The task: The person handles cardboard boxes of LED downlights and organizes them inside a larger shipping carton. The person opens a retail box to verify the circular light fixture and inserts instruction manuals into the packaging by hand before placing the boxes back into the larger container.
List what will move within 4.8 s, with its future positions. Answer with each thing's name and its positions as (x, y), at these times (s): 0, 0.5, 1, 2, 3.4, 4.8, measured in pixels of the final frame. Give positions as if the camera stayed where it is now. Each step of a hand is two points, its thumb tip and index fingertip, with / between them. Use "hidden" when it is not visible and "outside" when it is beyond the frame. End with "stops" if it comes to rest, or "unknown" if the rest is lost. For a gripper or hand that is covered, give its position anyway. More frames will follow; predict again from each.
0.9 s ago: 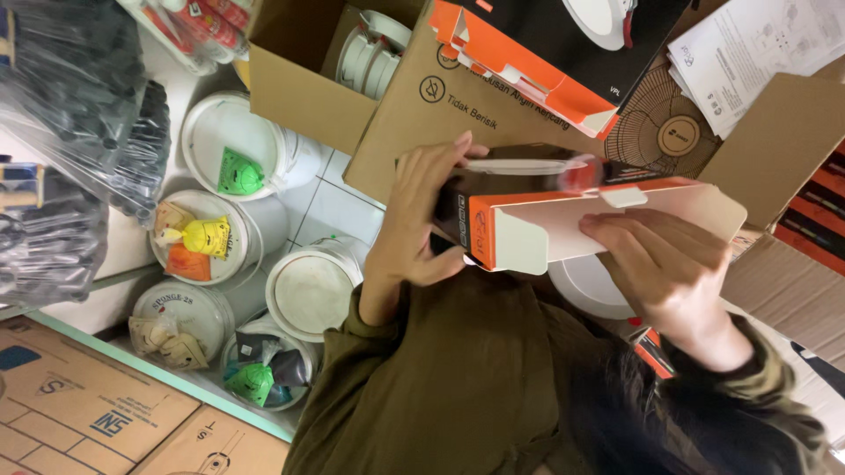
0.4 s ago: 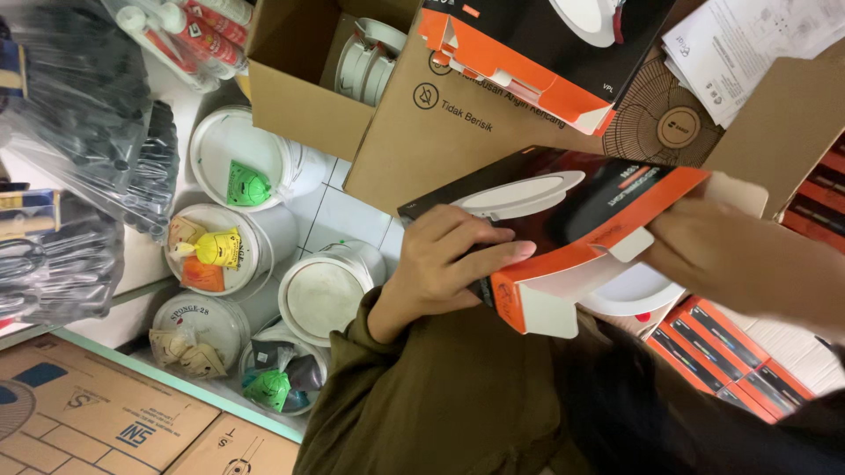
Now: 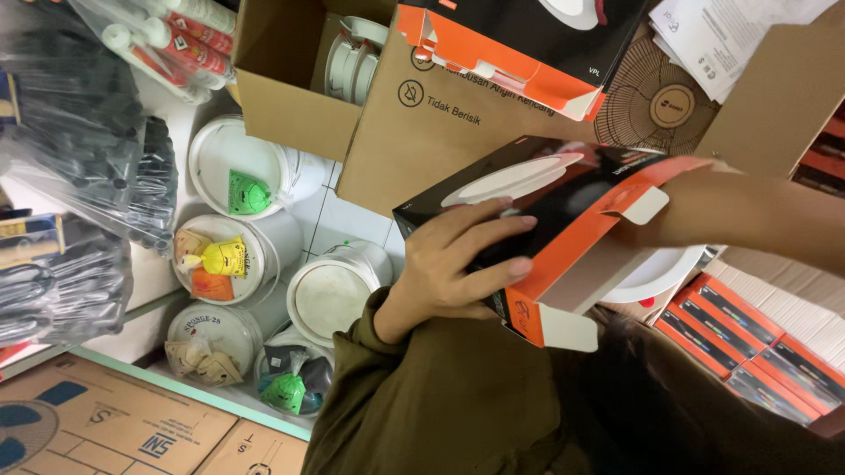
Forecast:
black and orange downlight box: (548, 227) (564, 228) (567, 229) (580, 229) (522, 196) (507, 192)
left hand: (522, 297)/(525, 255) (533, 276)/(558, 254) (544, 287)/(570, 264) (554, 275)/(590, 271) (456, 250)/(429, 190) (362, 193)/(373, 158)
right hand: (640, 217)/(615, 211) (598, 216)/(569, 203) (585, 215)/(553, 197) (582, 222)/(548, 195) (643, 224)/(665, 99) (555, 224)/(605, 159)

